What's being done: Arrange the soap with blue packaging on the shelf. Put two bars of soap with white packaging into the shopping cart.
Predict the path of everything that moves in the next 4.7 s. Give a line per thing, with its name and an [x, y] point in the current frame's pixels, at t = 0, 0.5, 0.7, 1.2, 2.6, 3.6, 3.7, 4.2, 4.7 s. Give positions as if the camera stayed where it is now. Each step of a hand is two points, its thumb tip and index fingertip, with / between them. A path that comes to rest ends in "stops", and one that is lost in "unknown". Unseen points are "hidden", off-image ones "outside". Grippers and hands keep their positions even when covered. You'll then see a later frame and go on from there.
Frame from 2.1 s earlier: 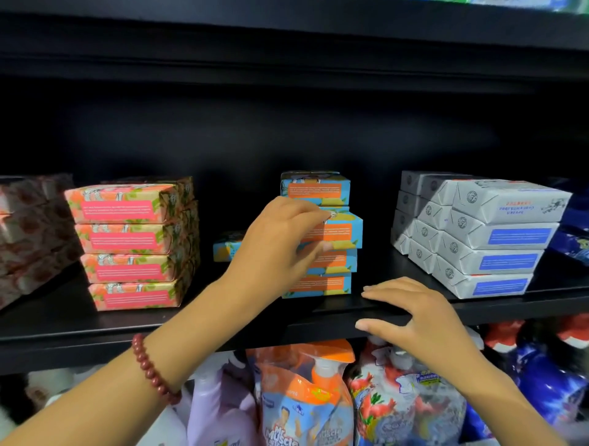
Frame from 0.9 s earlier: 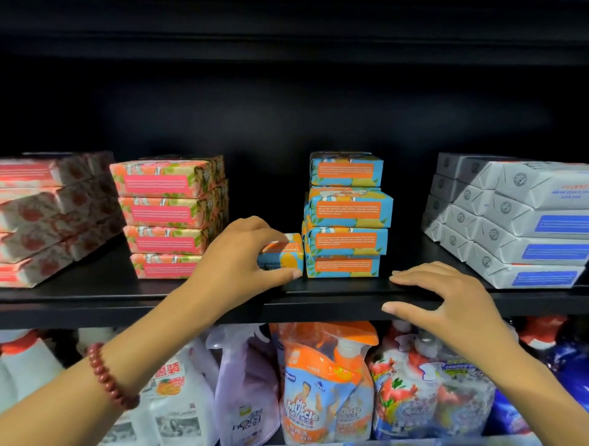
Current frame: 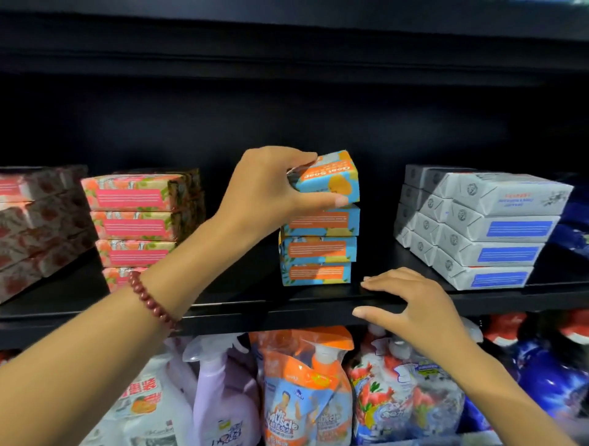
blue and orange soap bar: [326, 177] [331, 189] [332, 188] [318, 190] stops
white Goat Soap bar: [512, 194] [512, 194] [512, 194] [512, 194] [513, 239] [485, 254] [483, 258] [434, 276] [416, 263]
left hand: [349, 196]/[321, 154] [325, 193]/[317, 171] [326, 195]/[318, 169] [440, 285]/[413, 266] [520, 264]/[488, 212] [500, 279]/[458, 231] [496, 285]/[457, 237] [439, 295]/[404, 250] [395, 278]/[394, 273]
right hand: [357, 312]/[356, 284] [356, 311]/[357, 284] [355, 310]/[356, 283] [536, 205]/[549, 178] [530, 250]/[529, 216] [503, 263]/[510, 238] [491, 267]/[506, 244] [477, 309]/[469, 295] [467, 315]/[468, 296]

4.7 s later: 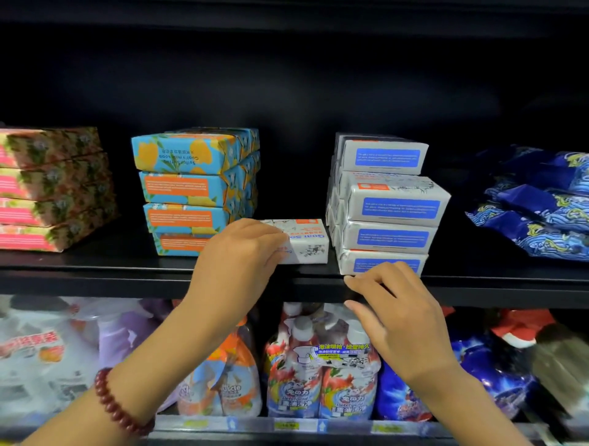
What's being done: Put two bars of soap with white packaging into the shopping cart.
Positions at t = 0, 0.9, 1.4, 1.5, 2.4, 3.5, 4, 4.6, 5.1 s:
white Goat Soap bar: [294, 241] [307, 245] stops
white Goat Soap bar: [396, 200] [387, 198] [353, 221] [345, 226] [332, 237] [283, 221] [298, 218] [301, 210] [296, 207]
left hand: [276, 256]/[274, 250] [304, 274]/[293, 272] [343, 221]/[343, 243] [328, 227]/[333, 232] [336, 281]/[322, 212] [305, 246]/[269, 195] [302, 232]/[278, 194] [304, 218]/[280, 188] [269, 222]/[279, 201]
right hand: [352, 302]/[352, 282] [380, 237]/[396, 186] [367, 225]/[363, 211] [347, 249]/[357, 212] [363, 231]/[363, 219] [346, 268]/[357, 244] [340, 302]/[341, 284] [342, 289]/[345, 287] [341, 290]/[342, 288]

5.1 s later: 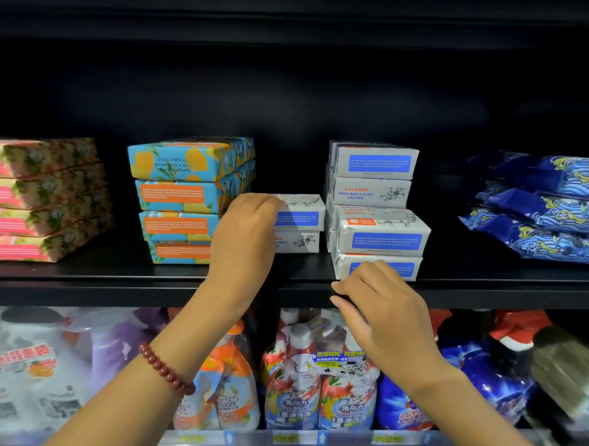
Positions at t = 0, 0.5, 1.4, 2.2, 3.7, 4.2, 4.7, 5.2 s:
white Goat Soap bar: [382, 232] [378, 232] [365, 224] [382, 245] [493, 246] [478, 266] [481, 250] [497, 250]
left hand: [265, 228]/[275, 208] [307, 270]/[298, 274] [349, 235]/[336, 206] [372, 283]/[357, 204] [340, 282]/[323, 266] [340, 293]/[327, 276] stops
right hand: [338, 295]/[338, 293] [369, 266]/[380, 216] [370, 247]/[396, 177] [385, 280]/[398, 185] [518, 262]/[526, 242] [476, 295]/[482, 262] [465, 258]/[476, 239] [372, 281]/[383, 245]

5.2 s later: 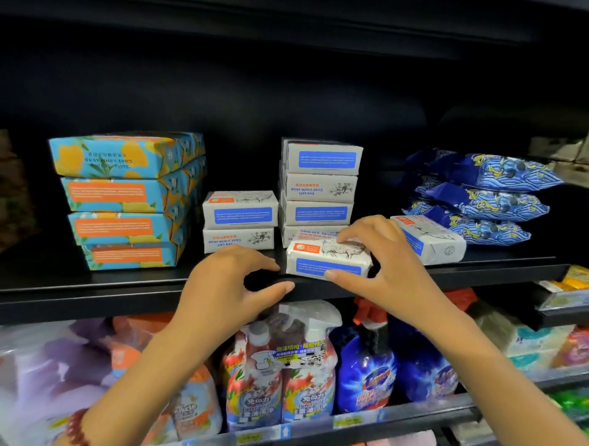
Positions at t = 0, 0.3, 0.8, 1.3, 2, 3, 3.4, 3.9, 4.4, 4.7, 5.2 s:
white Goat Soap bar: [427, 239] [427, 239] [427, 239] [427, 239] [427, 239] [427, 239] [427, 239] [427, 239] [426, 238] [407, 246] [390, 247]
white Goat Soap bar: [329, 258] [330, 252] [333, 223] [315, 235] [306, 220] [302, 235] [315, 233] [353, 228] [363, 238] [362, 239] [348, 238]
left hand: [294, 285]/[280, 268] [309, 268]/[284, 257] [321, 240]/[314, 208] [311, 254]/[301, 210] [316, 253]/[310, 218] [282, 220]/[297, 221] [295, 211]/[308, 216] [364, 221]/[357, 221] [372, 234]/[359, 226] [367, 232]/[355, 224] [357, 232]/[349, 221]
right hand: [325, 272]/[335, 238] [323, 276]/[335, 225] [339, 262]/[357, 190] [331, 254]/[341, 215] [316, 251]/[317, 215] [314, 277]/[323, 248] [307, 275]/[331, 251] [367, 272]/[373, 249] [415, 225]/[459, 232] [396, 238]/[442, 248] [371, 257]/[395, 240]

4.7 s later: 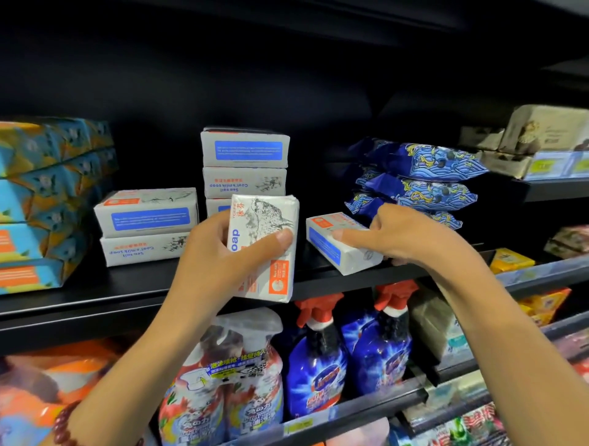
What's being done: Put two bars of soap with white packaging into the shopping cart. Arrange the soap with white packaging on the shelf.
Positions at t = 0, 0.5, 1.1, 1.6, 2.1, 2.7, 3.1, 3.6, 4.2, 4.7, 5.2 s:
white Goat Soap bar: [343, 242] [325, 245] [455, 335] hidden hidden hidden hidden outside outside outside outside
white Goat Soap bar: [262, 246] [252, 246] [305, 297] outside hidden hidden hidden outside outside outside outside
left hand: [287, 234]/[280, 223] [275, 234]/[272, 220] [337, 290]/[331, 290] outside unknown
right hand: [333, 234]/[379, 242] [306, 258]/[332, 236] [426, 342]/[454, 319] unknown

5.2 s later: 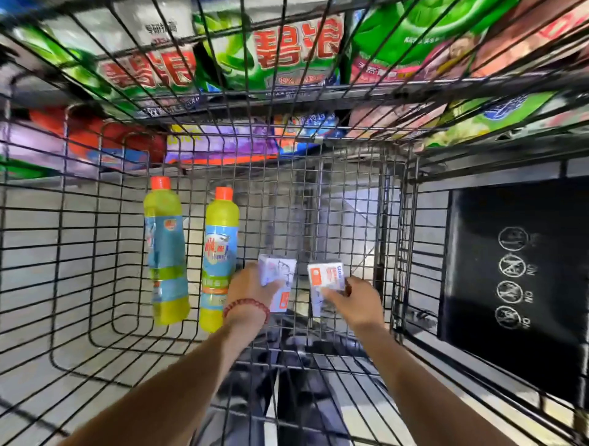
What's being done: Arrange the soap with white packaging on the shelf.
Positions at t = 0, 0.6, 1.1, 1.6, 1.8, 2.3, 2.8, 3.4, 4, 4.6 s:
left hand: [279, 276]/[262, 272] [222, 380]/[225, 313] unknown
right hand: [323, 288]/[333, 288] [317, 387]/[311, 338] unknown

